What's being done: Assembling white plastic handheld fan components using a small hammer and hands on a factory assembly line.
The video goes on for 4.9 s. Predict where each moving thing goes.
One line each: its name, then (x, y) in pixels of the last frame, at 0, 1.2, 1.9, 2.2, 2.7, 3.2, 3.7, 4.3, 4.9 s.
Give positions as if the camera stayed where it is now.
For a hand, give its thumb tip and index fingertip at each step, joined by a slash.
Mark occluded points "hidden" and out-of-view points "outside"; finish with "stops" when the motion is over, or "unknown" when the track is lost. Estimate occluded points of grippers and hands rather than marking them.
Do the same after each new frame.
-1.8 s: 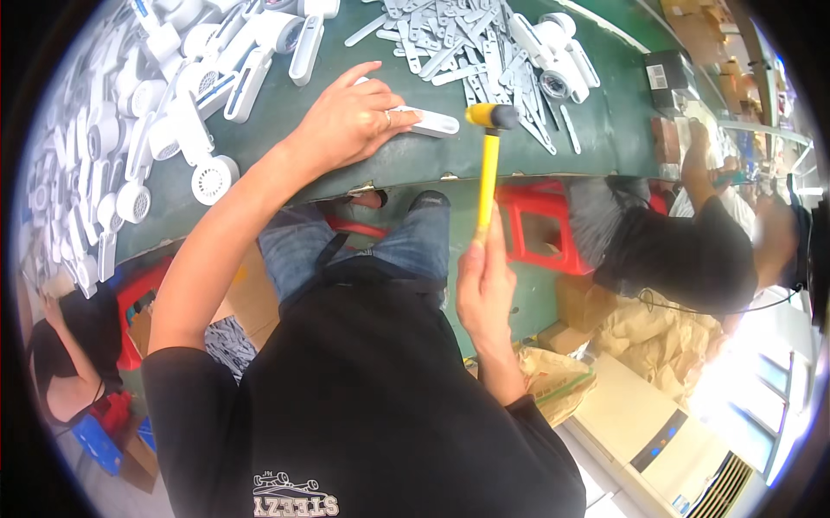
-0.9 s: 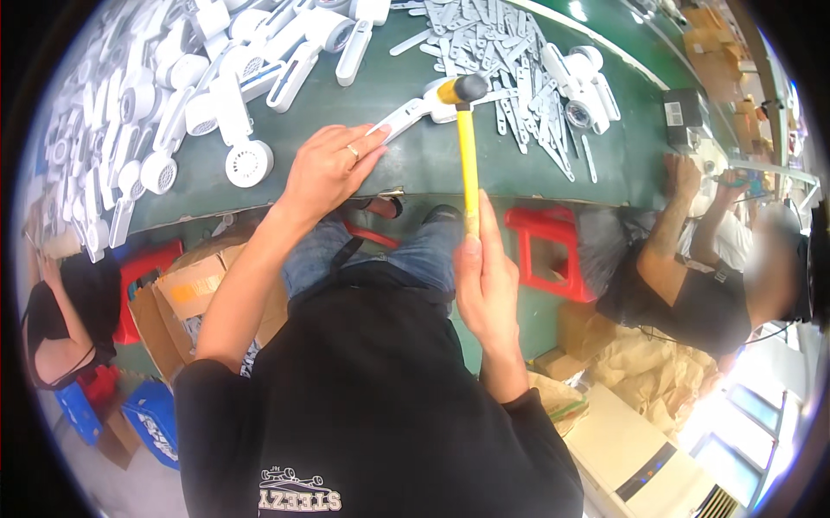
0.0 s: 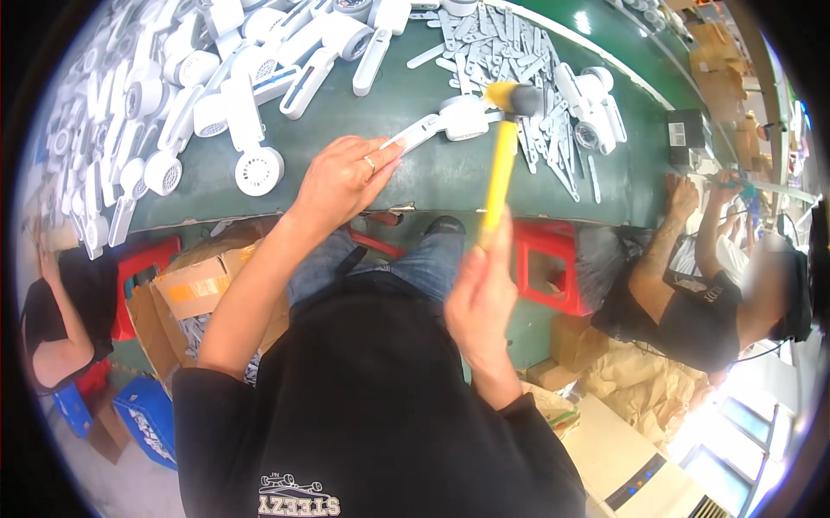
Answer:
yellow-handled mallet: (503, 158) (548, 165) (647, 113) (611, 122) (451, 113) (506, 155) (472, 136) (552, 138) (531, 140)
white handheld fan: (434, 124) (442, 133) (90, 182) (51, 210) hidden hidden hidden hidden hidden
white handheld fan: hidden hidden (601, 112) (553, 126) (412, 167) (418, 153) (420, 143) (405, 149) (425, 145)
gray plastic cover strip: hidden hidden hidden hidden hidden hidden hidden (456, 95) (460, 161)
left hand: (391, 164)/(402, 143) (395, 166)/(390, 132) (100, 218)/(84, 214) (57, 222)/(53, 231) unknown
right hand: (465, 247)/(500, 203) (507, 223)/(558, 192) (613, 142)/(630, 132) (578, 169)/(596, 140) (460, 186)/(460, 147) (466, 207)/(470, 187) (445, 202)/(445, 191) (512, 164)/(507, 159) (479, 183)/(474, 175)

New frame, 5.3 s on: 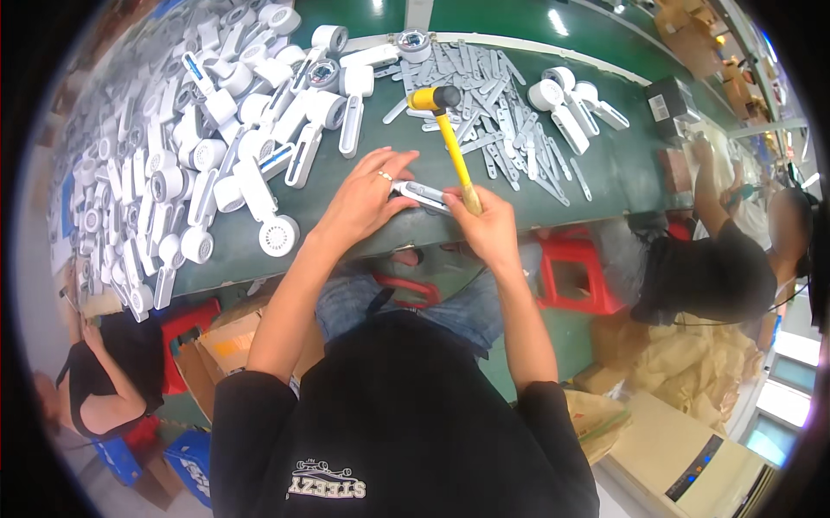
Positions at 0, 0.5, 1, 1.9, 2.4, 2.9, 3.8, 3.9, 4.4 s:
yellow-handled mallet: (453, 145) (434, 150) (458, 148) (448, 152) (511, 192) (498, 229) (489, 207) (483, 205) (490, 191)
white handheld fan: (405, 190) (413, 192) (417, 192) (419, 187) (418, 188) (422, 188) (435, 172) stops
gray plastic cover strip: (425, 193) (432, 196) (433, 197) (443, 191) (440, 193) (444, 194) (421, 186) (421, 182) (423, 179)
left hand: (411, 202)/(418, 156) (415, 203)/(416, 191) (415, 204)/(432, 193) (421, 199)/(434, 189) (416, 199)/(435, 192) (416, 199)/(434, 192) (405, 201)/(418, 181) stops
right hand: (447, 198)/(449, 193) (446, 201)/(454, 195) (444, 196)/(444, 198) (450, 206)/(459, 188) (507, 245)/(505, 223) (486, 290)/(497, 255) (501, 278)/(506, 241) (497, 275)/(502, 238) (475, 264)/(488, 223)

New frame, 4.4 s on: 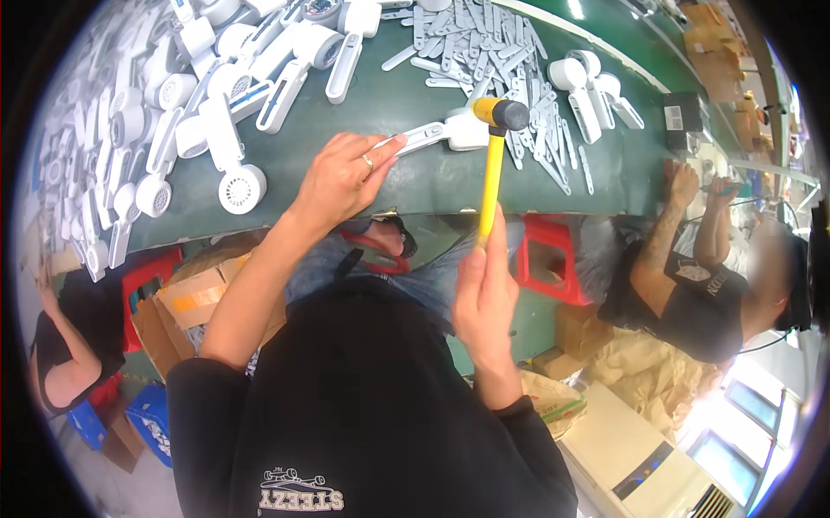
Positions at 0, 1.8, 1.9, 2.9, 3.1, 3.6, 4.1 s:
yellow-handled mallet: (494, 166) (614, 117) (598, 112) (470, 111) (536, 121) (532, 120) (483, 122)
white handheld fan: (438, 133) (118, 141) (93, 115) hidden hidden hidden hidden
white handheld fan: hidden (548, 89) (517, 97) (380, 146) (388, 153) stops
gray plastic cover strip: hidden hidden hidden hidden hidden (429, 78) (407, 154)
left hand: (388, 161)/(404, 138) (127, 174)/(108, 162) (101, 178)/(85, 171) (72, 133)/(65, 116) (231, 88)/(237, 59) (409, 72)/(417, 60) (409, 161)/(409, 155)
right hand: (465, 244)/(486, 200) (585, 152)/(584, 149) (567, 151)/(565, 148) (459, 152)/(451, 159) (501, 152)/(489, 147) (494, 151)/(481, 141) (431, 171)/(427, 159)

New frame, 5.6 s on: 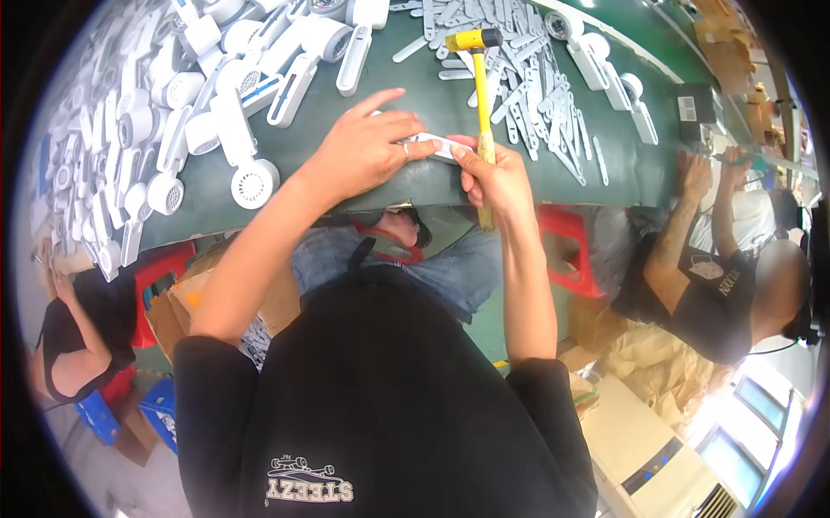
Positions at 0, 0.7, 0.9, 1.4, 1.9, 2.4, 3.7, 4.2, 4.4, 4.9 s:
yellow-handled mallet: (481, 97) (490, 190) (484, 192) (501, 189) (491, 157) (459, 163) (681, 138) (460, 113) (473, 125) (501, 102)
white handheld fan: (418, 140) (423, 143) (420, 145) (426, 148) (427, 122) (423, 124) (340, 121) hidden (63, 131) hidden
white handheld fan: (638, 106) (638, 106) (638, 106) (638, 106) (638, 106) (638, 106) (649, 116) (385, 139) (401, 142) (383, 151)
gray plastic cover strip: (441, 146) (445, 147) (441, 149) (442, 160) (409, 128) (407, 131) (335, 139) hidden hidden hidden
left hand: (413, 149)/(435, 142) (410, 147)/(436, 140) (411, 149)/(436, 143) (411, 142)/(438, 136) (384, 154)/(398, 132) (383, 153)/(397, 135) (323, 180)/(311, 146) (50, 168)/(47, 181) (65, 142)/(60, 141) (183, 79)/(183, 51)
right hand: (451, 150)/(448, 145) (486, 257)/(501, 220) (484, 258)/(499, 220) (496, 253)/(505, 218) (484, 247)/(497, 202) (462, 236)/(477, 193) (641, 153)/(643, 160) (445, 164)/(453, 153) (458, 171)/(467, 161) (470, 156)/(473, 133)

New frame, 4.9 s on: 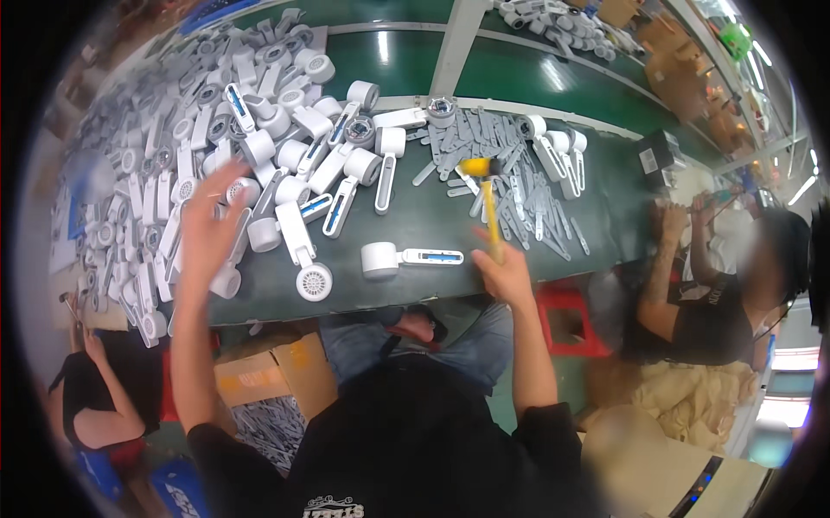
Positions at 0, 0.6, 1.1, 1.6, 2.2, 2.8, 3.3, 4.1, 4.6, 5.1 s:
yellow-handled mallet: (489, 207) (508, 207) (494, 197) (495, 204) (491, 209) (458, 203) (431, 210) (482, 235) (492, 282) (510, 277)
white handheld fan: (409, 259) (409, 259) (409, 259) (409, 259) (409, 259) (401, 259) (405, 261) (415, 258) (420, 257) (434, 267)
gray plastic cover strip: hidden hidden (451, 220) (414, 218) stops
gray plastic cover strip: hidden hidden hidden (419, 152) (454, 269) (422, 254) (424, 259) (433, 258) (438, 258) (450, 272)
left hand: (243, 193)/(242, 168) (400, 173)/(395, 169) (444, 220)/(438, 223) (421, 166)/(409, 165) (421, 269)/(434, 259) (406, 269)/(397, 217) (409, 268)/(414, 259) (408, 265)/(428, 258) (411, 263)/(430, 255) (424, 270)/(439, 258)
right hand: (472, 256)/(471, 236) (482, 243)/(477, 228) (466, 245)/(462, 227) (478, 241)/(479, 228) (465, 260)/(459, 250) (447, 254)/(441, 250) (441, 262)/(436, 251) (482, 287)/(480, 263) (487, 339)/(492, 305) (509, 327)/(511, 297)

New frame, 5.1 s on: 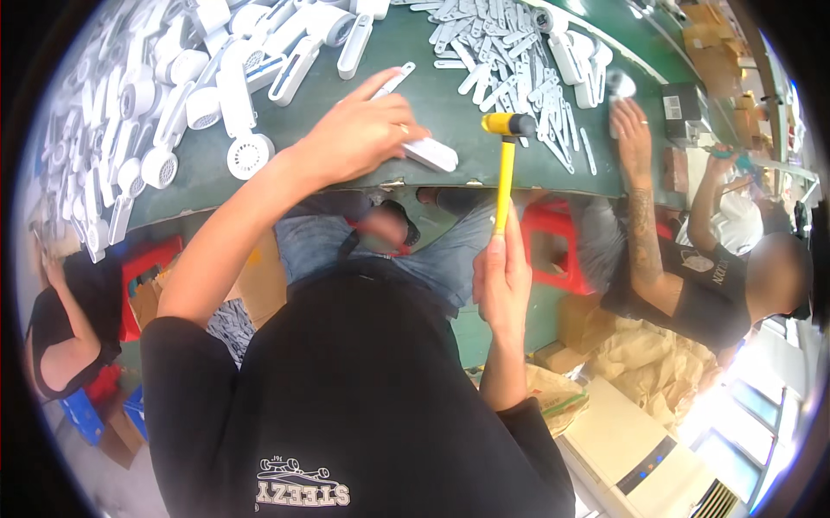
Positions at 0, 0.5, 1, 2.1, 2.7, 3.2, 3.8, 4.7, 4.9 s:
yellow-handled mallet: (506, 175) (520, 175) (494, 159) (451, 153) (504, 157) (506, 152) (444, 159) (543, 120) (490, 116)
white handheld fan: (412, 144) (448, 133) (443, 115) (439, 112) (459, 116) (454, 113) (458, 114) hidden hidden
white handheld fan: hidden (606, 94) (606, 94) (606, 94) (606, 94) (606, 94) (606, 94) (466, 118) (417, 130)
gray plastic cover strip: (432, 154) (426, 156) (421, 116) (414, 116) (435, 119) (427, 117) hidden hidden hidden
left hand: (399, 147)/(420, 135) (431, 130)/(452, 142) (405, 134)/(422, 104) (409, 132)/(404, 60) (407, 136)/(424, 116) (405, 135)/(421, 103) (411, 130)/(411, 69) unknown
right hand: (495, 236)/(503, 201) (507, 237)/(513, 203) (489, 227)/(498, 190) (454, 216)/(468, 172) (479, 225)/(509, 189) (475, 241)/(505, 196) (450, 215)/(478, 169) (525, 161)/(528, 151) (465, 162)/(468, 148)

